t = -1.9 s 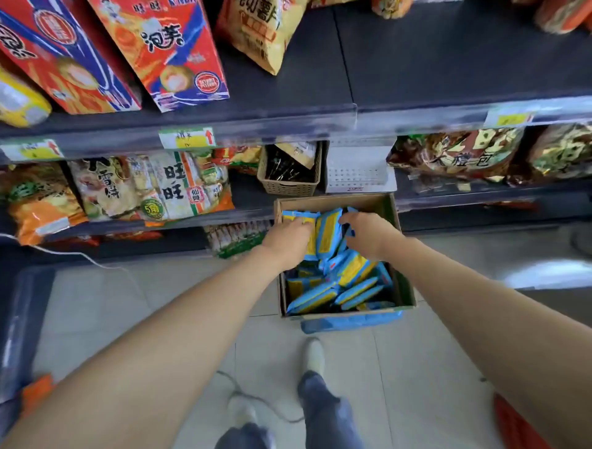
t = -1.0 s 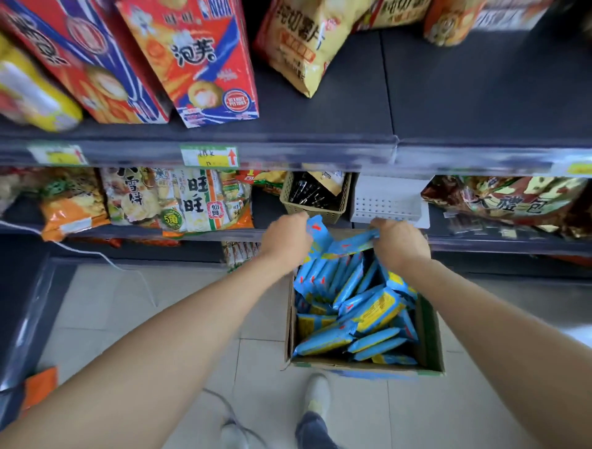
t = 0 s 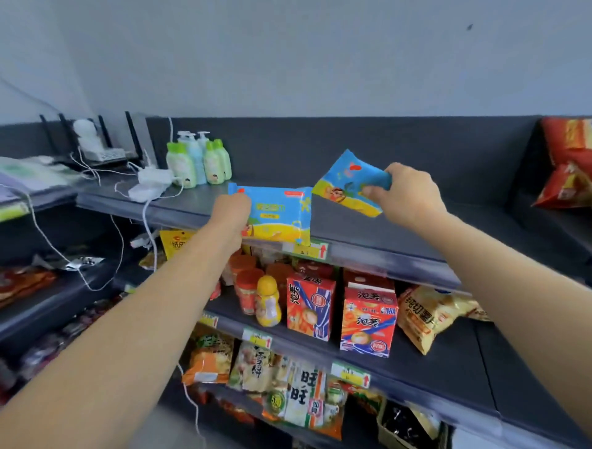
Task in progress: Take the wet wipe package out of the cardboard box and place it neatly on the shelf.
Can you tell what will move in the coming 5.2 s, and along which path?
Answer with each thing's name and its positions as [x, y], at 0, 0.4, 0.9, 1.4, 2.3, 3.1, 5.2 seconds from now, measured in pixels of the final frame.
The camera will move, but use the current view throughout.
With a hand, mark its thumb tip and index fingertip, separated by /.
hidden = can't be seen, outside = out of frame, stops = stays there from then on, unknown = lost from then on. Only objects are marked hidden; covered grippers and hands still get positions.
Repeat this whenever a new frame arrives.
blue and yellow wet wipe pack: [271, 214] [250, 170] [271, 177] [269, 174] [266, 169] hidden hidden
blue and yellow wet wipe pack: [352, 184] [319, 166] [319, 181] [308, 180] [304, 175] stops
left hand: [242, 204]/[247, 203] [236, 166]/[235, 159] [256, 171]/[258, 167] [254, 168]/[246, 159] [252, 160]/[251, 149] [458, 395]/[463, 388] outside
right hand: [365, 186]/[383, 187] [315, 159]/[330, 162] [305, 166]/[316, 167] [299, 165]/[312, 162] [308, 168]/[309, 163] [490, 371]/[487, 369] outside

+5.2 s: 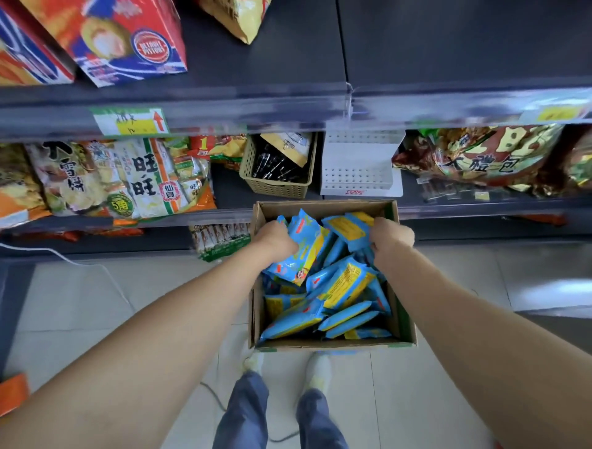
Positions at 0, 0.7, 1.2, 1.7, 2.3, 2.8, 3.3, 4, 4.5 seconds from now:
left hand: [292, 248]/[283, 245] outside unknown

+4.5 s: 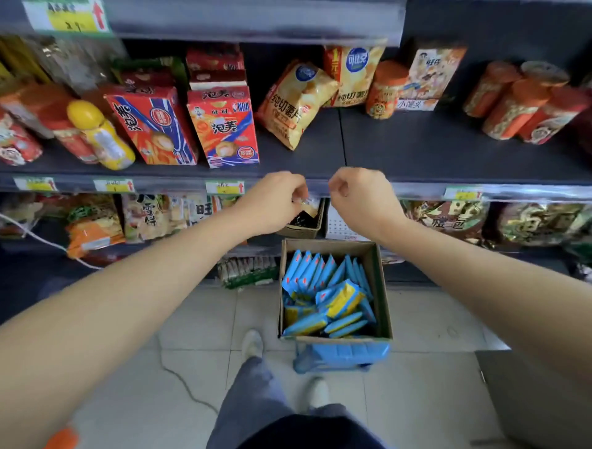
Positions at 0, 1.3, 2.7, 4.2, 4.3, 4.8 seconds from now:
blue and yellow wet wipe pack: hidden [311, 302] outside outside stops
blue and yellow wet wipe pack: hidden [342, 301] outside outside outside outside
left hand: [299, 200]/[303, 194] [309, 281]/[311, 286] outside outside outside outside
right hand: [342, 186]/[333, 187] [346, 270]/[348, 287] outside outside outside outside

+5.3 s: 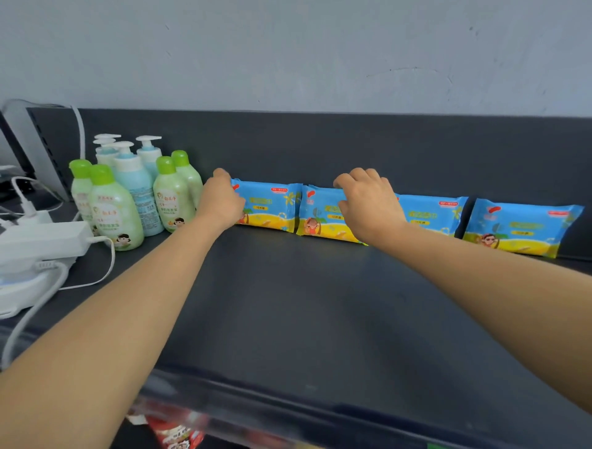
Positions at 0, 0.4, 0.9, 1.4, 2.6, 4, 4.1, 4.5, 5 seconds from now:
blue and yellow wet wipe pack: [327, 214] [362, 214] stops
blue and yellow wet wipe pack: hidden hidden hidden hidden outside hidden hidden [521, 279] [441, 230]
blue and yellow wet wipe pack: hidden hidden hidden hidden outside hidden hidden outside [559, 241]
left hand: [238, 197]/[226, 180] [346, 234]/[348, 221] outside outside outside unknown
right hand: [349, 194]/[338, 179] [403, 237]/[389, 224] outside outside outside unknown

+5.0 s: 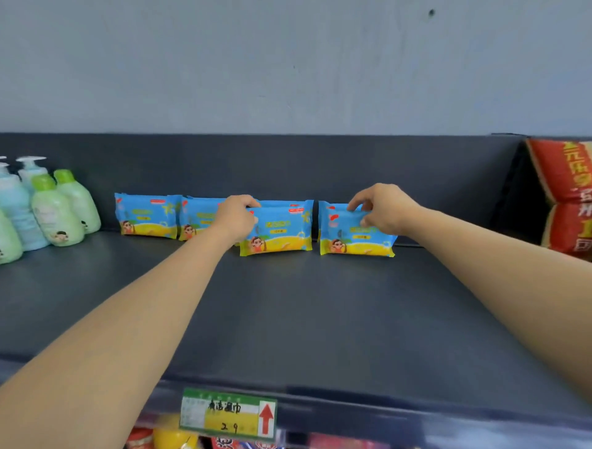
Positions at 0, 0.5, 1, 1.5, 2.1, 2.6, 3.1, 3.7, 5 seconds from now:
blue and yellow wet wipe pack: [358, 231] [345, 228] [342, 227] [354, 227] stops
blue and yellow wet wipe pack: hidden hidden hidden hidden outside outside outside outside [144, 271]
blue and yellow wet wipe pack: hidden hidden hidden hidden outside outside outside outside [323, 279]
left hand: [250, 216]/[255, 204] [262, 213]/[261, 200] [267, 210]/[262, 190] [437, 365]/[436, 345] outside outside outside outside [104, 295]/[101, 249]
right hand: [363, 220]/[348, 208] [350, 214]/[350, 200] [355, 215]/[348, 202] [491, 346]/[465, 322] outside outside outside outside [337, 236]/[304, 212]

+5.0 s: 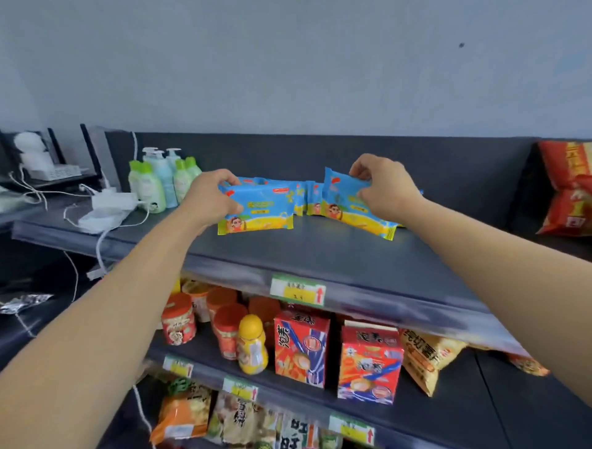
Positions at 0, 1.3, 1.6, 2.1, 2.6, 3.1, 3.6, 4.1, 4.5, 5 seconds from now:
blue and yellow wet wipe pack: [256, 207] [242, 196] [243, 197] [230, 188] [230, 188] hidden hidden hidden hidden hidden
blue and yellow wet wipe pack: [359, 205] [270, 195] [268, 194] [282, 198] [282, 198] hidden hidden hidden hidden hidden
left hand: [242, 212]/[243, 188] [222, 187]/[219, 176] [221, 188]/[215, 171] [256, 182]/[261, 175] [436, 317]/[441, 313] outside outside outside outside outside
right hand: [370, 190]/[352, 176] [283, 193]/[273, 175] [280, 193]/[272, 173] [292, 191]/[285, 183] [464, 316]/[443, 300] outside outside outside outside outside

